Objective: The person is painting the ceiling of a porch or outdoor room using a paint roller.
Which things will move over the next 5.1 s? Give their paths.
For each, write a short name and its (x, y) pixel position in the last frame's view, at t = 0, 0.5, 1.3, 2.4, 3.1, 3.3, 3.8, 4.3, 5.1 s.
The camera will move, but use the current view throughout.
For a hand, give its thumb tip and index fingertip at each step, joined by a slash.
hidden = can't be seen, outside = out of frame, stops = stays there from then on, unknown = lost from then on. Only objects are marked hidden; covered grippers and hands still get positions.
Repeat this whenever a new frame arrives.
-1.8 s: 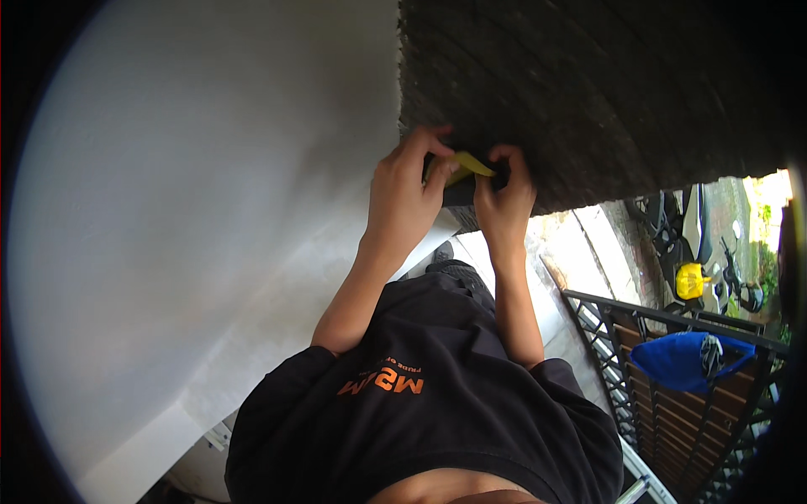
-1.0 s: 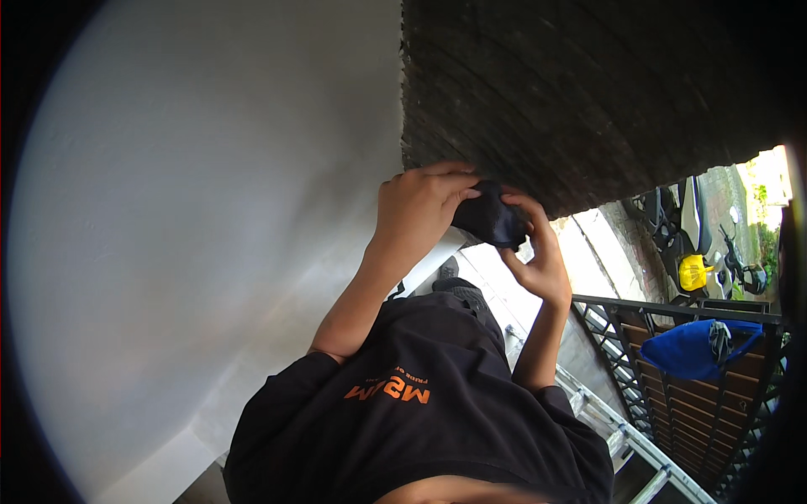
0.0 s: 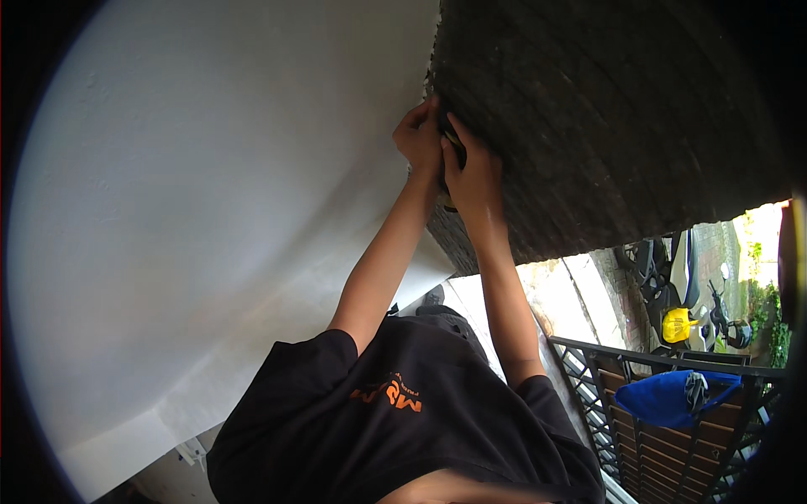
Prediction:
dark grey and yellow cloth: (451, 146) (452, 136) (452, 149) (449, 169) (437, 128) (443, 141) (443, 152) (438, 141) (439, 143)
left hand: (435, 102)/(433, 105) (428, 93)/(432, 102) (446, 100)/(452, 99) (464, 113)/(437, 90) (420, 109)/(434, 115) (427, 107)/(440, 118) (430, 114)/(444, 125) (439, 101)/(443, 107) (445, 109)/(443, 117)
right hand: (446, 142)/(453, 117) (448, 134)/(454, 114) (449, 139)/(444, 124) (449, 139)/(448, 114) (441, 123)/(444, 96) (445, 121)/(441, 103) (443, 130)/(442, 109) (442, 118)/(437, 98) (446, 122)/(438, 111)

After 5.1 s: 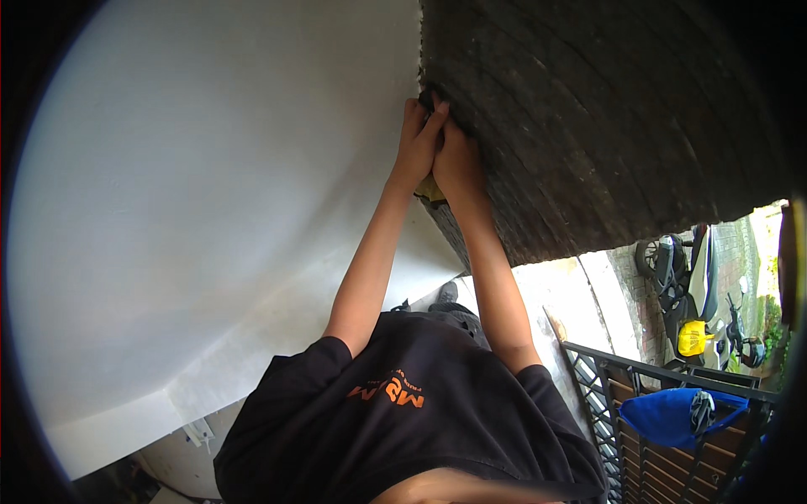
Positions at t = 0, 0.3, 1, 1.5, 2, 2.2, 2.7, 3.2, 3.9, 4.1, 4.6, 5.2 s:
dark grey and yellow cloth: (436, 142) (428, 153) (428, 150) (424, 134) (449, 240) (466, 315) (483, 402) (485, 482) outside outside outside outside
left hand: (442, 108)/(442, 117) (434, 121)/(433, 116) (433, 111)/(426, 100) (431, 111)/(418, 92) (444, 119)/(422, 91) (454, 120)/(436, 92) (469, 162)/(471, 155) (488, 476)/(512, 468) outside outside outside outside
right hand: (442, 122)/(436, 110) (430, 134)/(429, 114) (432, 125)/(437, 102) (420, 135)/(429, 109) (458, 220)/(466, 203) (477, 297)/(484, 283) (498, 400)/(510, 394) (501, 488)/(507, 488) outside outside outside outside

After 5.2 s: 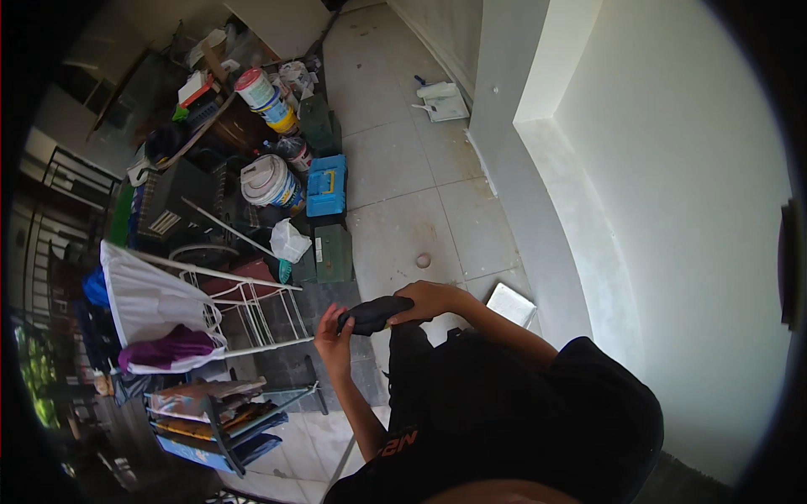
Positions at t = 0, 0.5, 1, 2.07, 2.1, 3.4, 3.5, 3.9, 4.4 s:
dark grey and yellow cloth: (375, 315) (318, 200) (349, 113) (359, 27) (359, 26) outside outside (380, 0) (381, 3)
left hand: (352, 321)/(336, 305) (283, 193)/(278, 188) (335, 111)/(334, 97) (356, 34)/(362, 30) (355, 32)/(362, 30) outside outside outside outside
right hand: (392, 324)/(403, 310) (343, 199)/(348, 187) (344, 101)/(354, 111) (366, 18)/(370, 20) (367, 16)/(370, 20) outside outside outside/(390, 6) outside/(388, 4)

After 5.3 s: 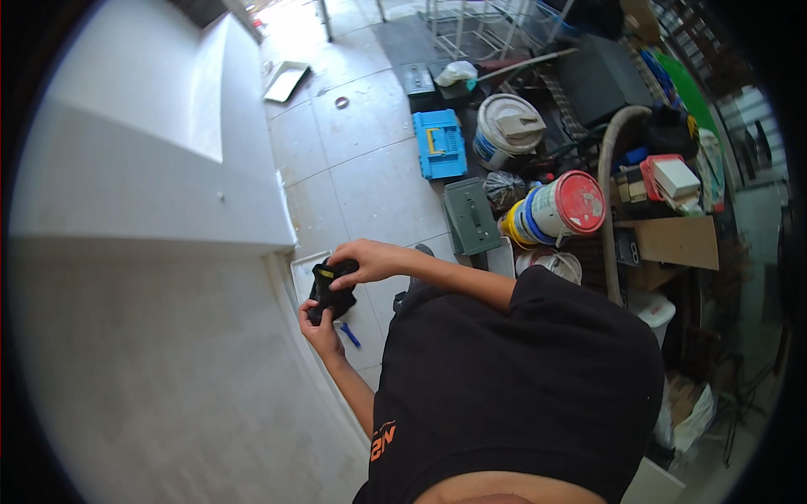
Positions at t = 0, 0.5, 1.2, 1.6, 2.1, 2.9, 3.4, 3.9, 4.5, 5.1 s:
dark grey and yellow cloth: (332, 290) (425, 184) (518, 240) (474, 227) (467, 199) (568, 213) (577, 189) (580, 243) (576, 284) (526, 275)
left hand: (331, 309)/(316, 302) (390, 202)/(377, 202) (480, 227)/(489, 229) (467, 221)/(488, 224) (443, 173)/(481, 171) (550, 184)/(560, 182) (560, 170)/(568, 163) (592, 228)/(590, 217) (558, 269)/(585, 269) (516, 248)/(541, 248)
right hand: (340, 295)/(339, 272) (447, 164)/(452, 159) (557, 225)/(595, 250) (432, 222)/(496, 216) (465, 217)/(491, 214) (566, 243)/(578, 241) (585, 215)/(595, 213) (575, 254)/(566, 252) (567, 290)/(582, 279) (513, 291)/(529, 290)

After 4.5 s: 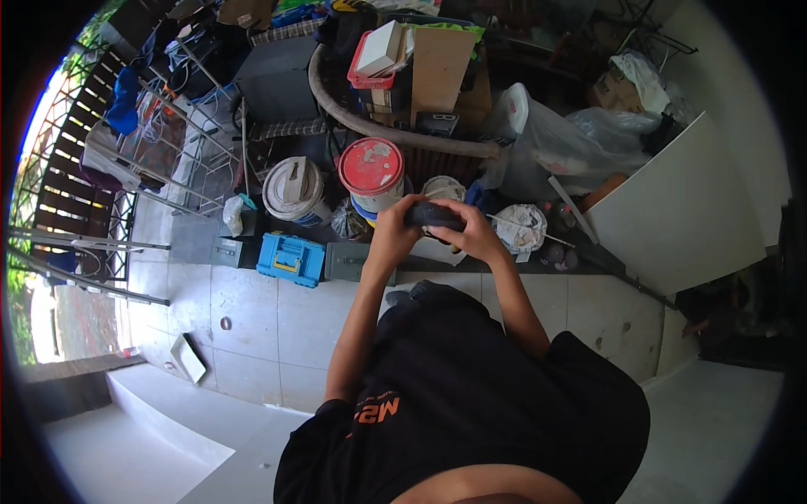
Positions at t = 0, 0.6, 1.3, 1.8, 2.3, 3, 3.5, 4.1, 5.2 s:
dark grey and yellow cloth: (434, 217) (407, 266) (379, 327) (382, 310) (339, 348) (243, 351) (169, 322) (139, 297) (73, 279)
left hand: (413, 231)/(423, 200) (371, 277)/(376, 258) (386, 353)/(340, 327) (385, 340)/(364, 323) (335, 369)/(321, 359) (250, 374)/(244, 368) (160, 344)/(152, 337) (135, 315)/(131, 315) (93, 322)/(92, 330)
right hand: (433, 232)/(431, 208) (415, 288)/(421, 269) (374, 346)/(377, 325) (405, 305)/(413, 292) (337, 348)/(310, 322) (225, 351)/(219, 349) (155, 309)/(152, 306) (123, 284)/(124, 282) (66, 283)/(67, 283)

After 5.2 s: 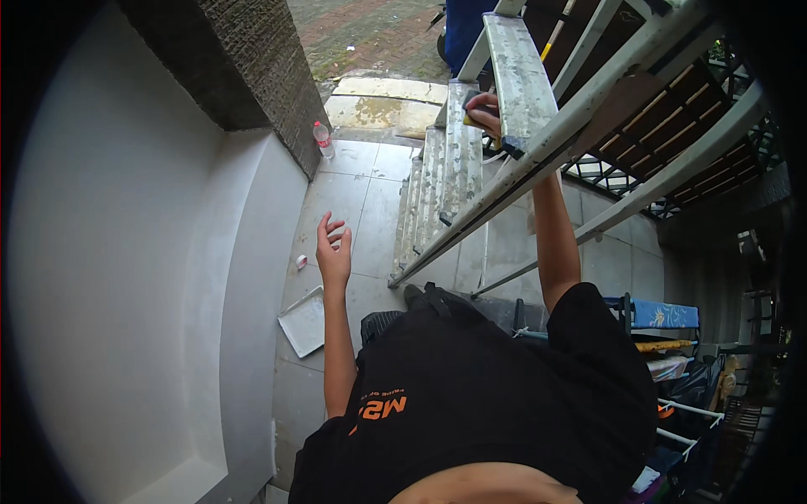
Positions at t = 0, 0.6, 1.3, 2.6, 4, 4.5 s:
dark grey and yellow cloth: (474, 108) (449, 156) (466, 166) hidden hidden hidden
left hand: (350, 231)/(329, 213) (395, 172)/(402, 155) (348, 314)/(328, 311) outside outside outside
right hand: (471, 112)/(472, 113) (491, 135)/(494, 126) (439, 280)/(440, 278) outside outside outside

